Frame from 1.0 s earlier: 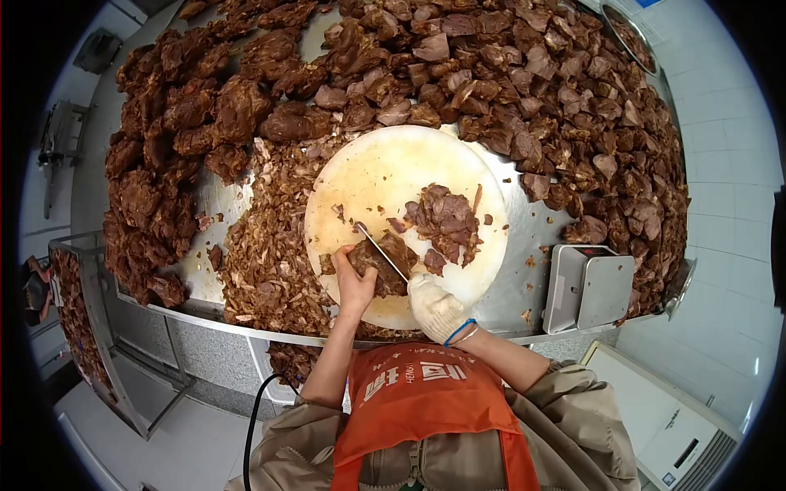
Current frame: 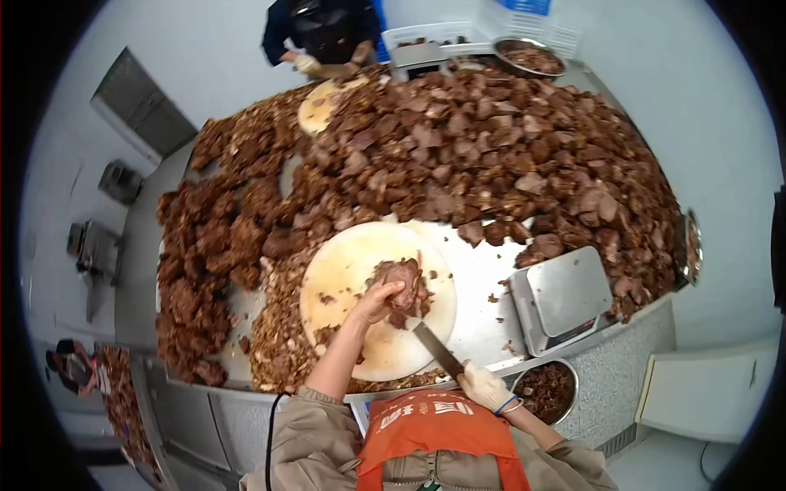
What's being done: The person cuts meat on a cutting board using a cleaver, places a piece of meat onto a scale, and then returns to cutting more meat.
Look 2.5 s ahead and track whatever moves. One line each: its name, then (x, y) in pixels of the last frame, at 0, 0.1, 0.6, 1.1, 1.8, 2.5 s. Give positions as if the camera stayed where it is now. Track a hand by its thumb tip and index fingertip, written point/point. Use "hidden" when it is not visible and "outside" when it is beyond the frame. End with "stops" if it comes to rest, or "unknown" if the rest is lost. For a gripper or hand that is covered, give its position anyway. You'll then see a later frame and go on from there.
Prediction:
steel cleaver: (436, 347) (440, 351) (440, 344) (436, 353) (456, 347) (442, 341)
flat piece of brown meat: (402, 291) (485, 269) (566, 291) (566, 291) (456, 107) hidden
left hand: (402, 284)/(410, 276) (489, 271)/(482, 249) (533, 254)/(525, 222) (512, 259)/(515, 233) (461, 114)/(456, 95) (372, 331)/(338, 313)
right hand: (463, 375)/(468, 373) (466, 376)/(470, 375) (464, 369)/(465, 367) (465, 374)/(466, 369) (484, 369)/(486, 370) (465, 363)/(471, 358)

